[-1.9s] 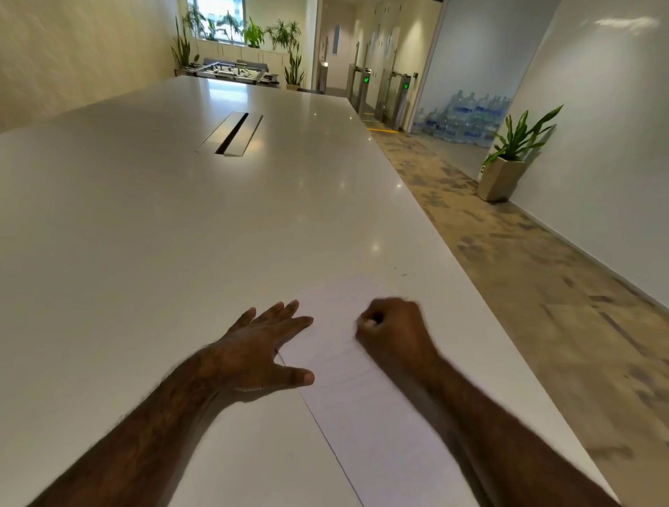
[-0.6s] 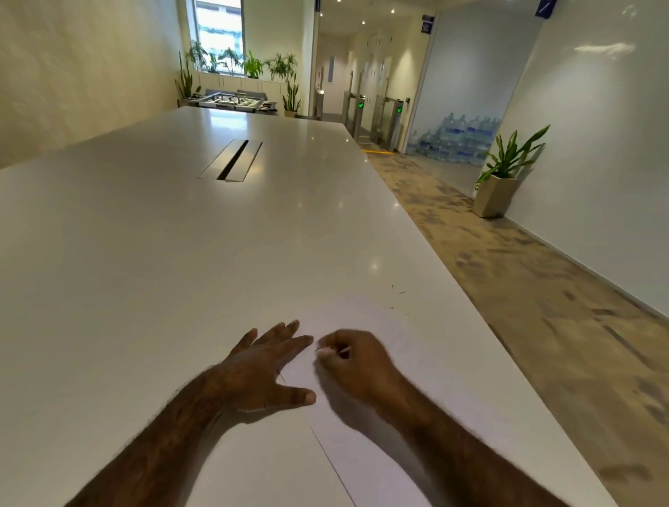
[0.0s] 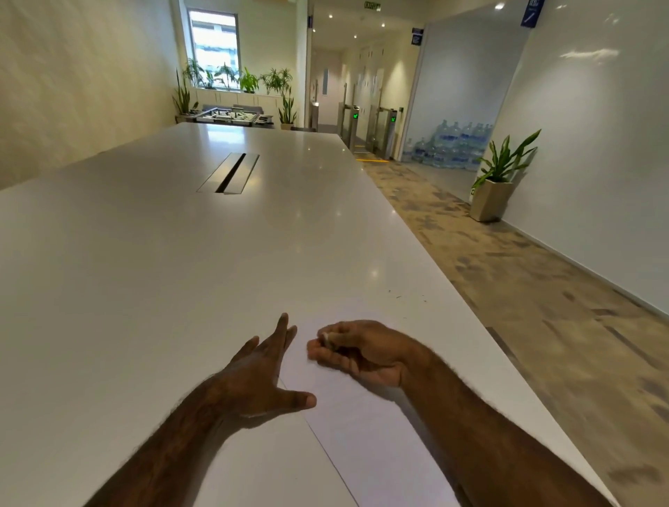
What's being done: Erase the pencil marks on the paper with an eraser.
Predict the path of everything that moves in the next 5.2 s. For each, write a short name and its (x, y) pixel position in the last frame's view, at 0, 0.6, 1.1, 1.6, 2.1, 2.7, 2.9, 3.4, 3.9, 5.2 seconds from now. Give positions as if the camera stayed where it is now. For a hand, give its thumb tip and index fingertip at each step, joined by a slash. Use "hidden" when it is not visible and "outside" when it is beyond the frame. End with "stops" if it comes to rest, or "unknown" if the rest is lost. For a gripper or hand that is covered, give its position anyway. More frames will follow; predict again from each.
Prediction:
small white eraser: (325, 341) (373, 323) (361, 340) (360, 334) (340, 350) (312, 387) (304, 392) (312, 374) (337, 362) (343, 368)
left hand: (318, 397)/(285, 310) (264, 332)/(256, 298) (330, 321)/(329, 324) (322, 319)/(326, 317) (333, 331)/(345, 325) (335, 331)/(349, 317) stops
right hand: (331, 340)/(321, 340) (371, 322)/(368, 316) (362, 339)/(359, 340) (359, 334)/(359, 325) (338, 351)/(336, 359) (314, 373)/(313, 381) (310, 372)/(310, 380) (308, 372)/(302, 374) (332, 366)/(327, 370) (334, 367)/(332, 365)

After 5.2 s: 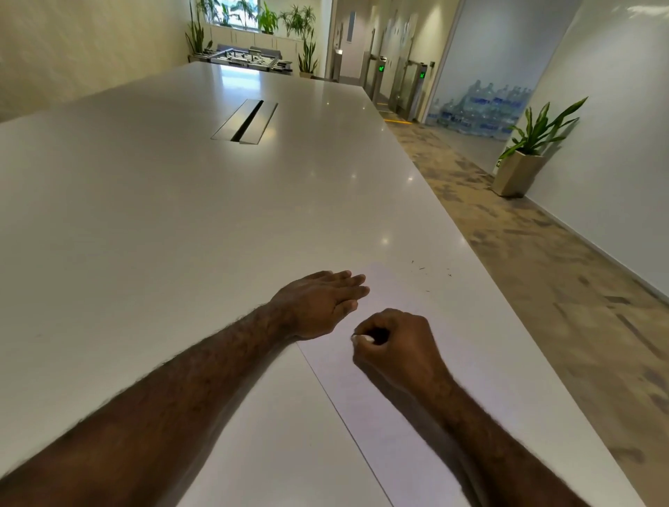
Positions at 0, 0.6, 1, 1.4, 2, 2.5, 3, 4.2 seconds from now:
small white eraser: (363, 339) (357, 341) (328, 366) (323, 367) (313, 357) (385, 320) (376, 335) (404, 326)
left hand: (357, 299)/(369, 284) (330, 377)/(339, 311) (327, 374)/(340, 310) (327, 376)/(341, 310) (325, 376)/(346, 312) (327, 378)/(341, 313) (326, 378)/(343, 312) (337, 377)/(343, 312)
right hand: (354, 336)/(351, 335) (358, 337)/(354, 336) (331, 352)/(325, 351) (327, 356)/(321, 356) (322, 350)/(315, 349) (385, 323)/(378, 322) (377, 342)/(370, 343) (407, 330)/(411, 336)

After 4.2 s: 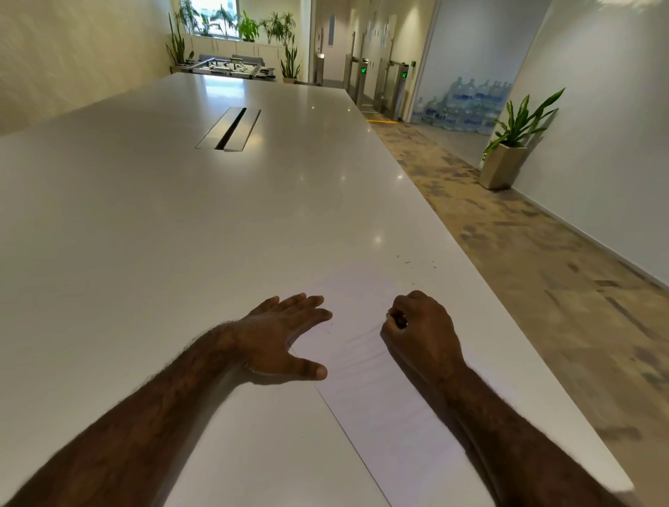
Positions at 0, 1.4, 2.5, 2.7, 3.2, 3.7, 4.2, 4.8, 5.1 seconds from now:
small white eraser: (391, 319) (387, 320) (364, 324) (410, 290) (386, 296) (332, 318) (380, 285) (363, 292) (380, 266)
left hand: (327, 371)/(331, 309) (328, 374)/(330, 304) (329, 377)/(331, 305) (328, 377)/(330, 306) (330, 375)/(330, 304) (332, 373)/(313, 285) (331, 373)/(311, 283) stops
right hand: (394, 322)/(398, 328) (391, 328)/(388, 332) (372, 327)/(373, 337) (417, 291)/(415, 297) (389, 299)/(388, 306) (329, 317)/(330, 308) (378, 281)/(374, 280) (363, 293)/(354, 292) (374, 271)/(376, 266)

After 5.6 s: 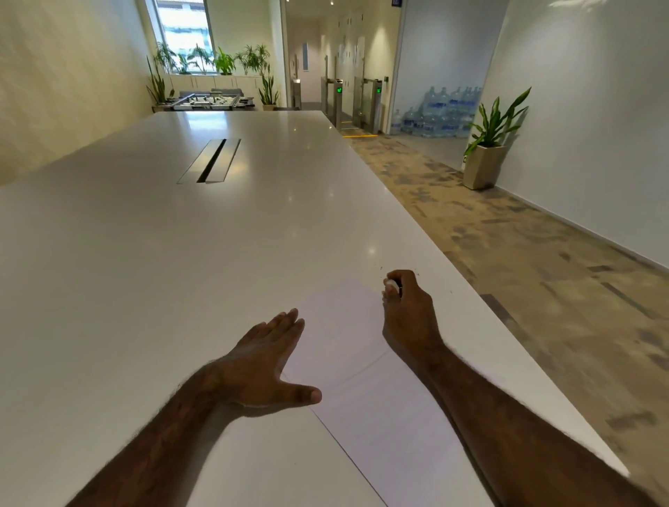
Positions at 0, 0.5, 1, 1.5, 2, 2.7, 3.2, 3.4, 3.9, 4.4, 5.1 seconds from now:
small white eraser: (391, 285) (387, 291) (385, 292) (392, 287) (403, 290) (380, 303) (378, 307) (350, 311) (269, 371) (260, 372) (306, 326)
white paper with pencil marks: (377, 383) (379, 383) (378, 377) (377, 375) (344, 359) (326, 357) stops
left hand: (319, 393)/(302, 315) (322, 334)/(282, 320) (324, 335)/(287, 320) (322, 334)/(294, 325) (288, 324)/(263, 284) (283, 312)/(252, 300) (285, 302)/(293, 288) (293, 306)/(301, 288) stops
right hand: (389, 284)/(387, 282) (386, 291)/(384, 287) (385, 293)/(384, 290) (390, 287)/(389, 281) (402, 288)/(405, 284) (384, 307)/(382, 306) (381, 307)/(382, 302) (357, 320)/(355, 316) (273, 365)/(280, 380) (270, 359)/(269, 375) (307, 327)/(304, 333)

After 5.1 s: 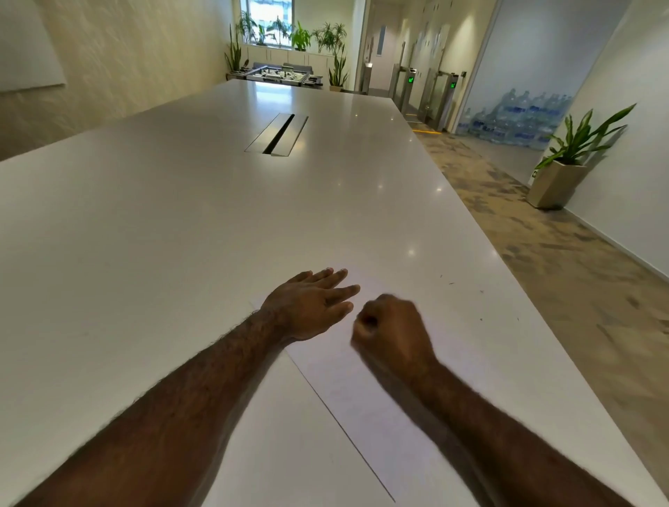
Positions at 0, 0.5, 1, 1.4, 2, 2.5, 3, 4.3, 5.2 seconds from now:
small white eraser: (360, 321) (388, 314) (316, 373) (345, 337) (350, 331) (310, 369) (339, 361) (386, 316) (351, 340)
left hand: (349, 301)/(358, 282) (348, 301)/(359, 282) (348, 301)/(358, 280) (350, 300)/(359, 281) (316, 291)/(329, 292) (300, 352)/(335, 303) (304, 359)/(337, 302) stops
right hand: (361, 322)/(356, 327) (390, 313)/(391, 324) (324, 369)/(326, 381) (340, 336)/(337, 344) (349, 328)/(352, 336) (319, 362)/(317, 374) (338, 354)/(337, 360) (388, 325)/(388, 333) (355, 343)/(346, 343)

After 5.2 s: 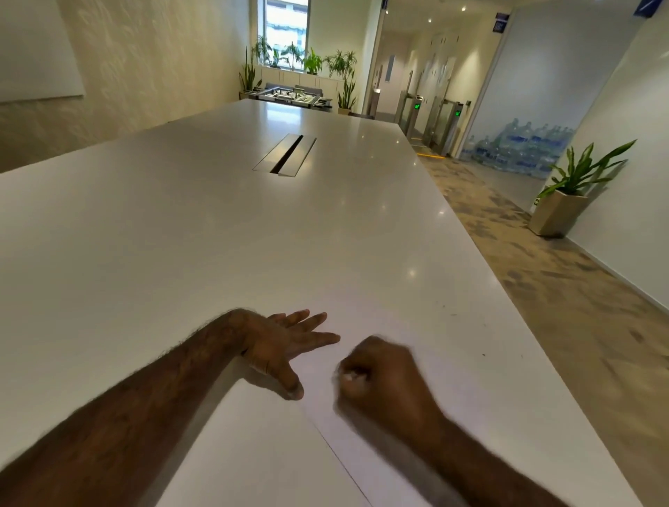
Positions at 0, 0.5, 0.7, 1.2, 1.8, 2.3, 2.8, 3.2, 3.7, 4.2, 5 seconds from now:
small white eraser: (350, 376) (380, 333) (325, 371) (417, 325) (421, 315) (341, 372) (363, 380) (435, 338) (391, 376) (378, 372) (396, 363)
white paper with pencil marks: (365, 382) (365, 382) (365, 382) (365, 382) (365, 382) (365, 382) (371, 391) (374, 391) (372, 396) stops
left hand: (300, 393)/(339, 332) (299, 396)/(336, 329) (301, 395)/(334, 327) (301, 395)/(334, 327) (303, 395)/(335, 328) (311, 406)/(335, 327) (322, 357)/(335, 329) (333, 383)/(334, 329) (350, 348)/(349, 315) (352, 350)/(353, 318) (353, 353)/(354, 321)
right hand: (354, 380)/(344, 380) (384, 334)/(382, 339) (328, 376)/(323, 378) (420, 328)/(424, 339) (422, 321)/(422, 325) (343, 374)/(337, 378) (358, 385)/(355, 377) (433, 336)/(432, 331) (388, 368)/(389, 372) (371, 369)/(373, 374) (390, 363)/(389, 372)

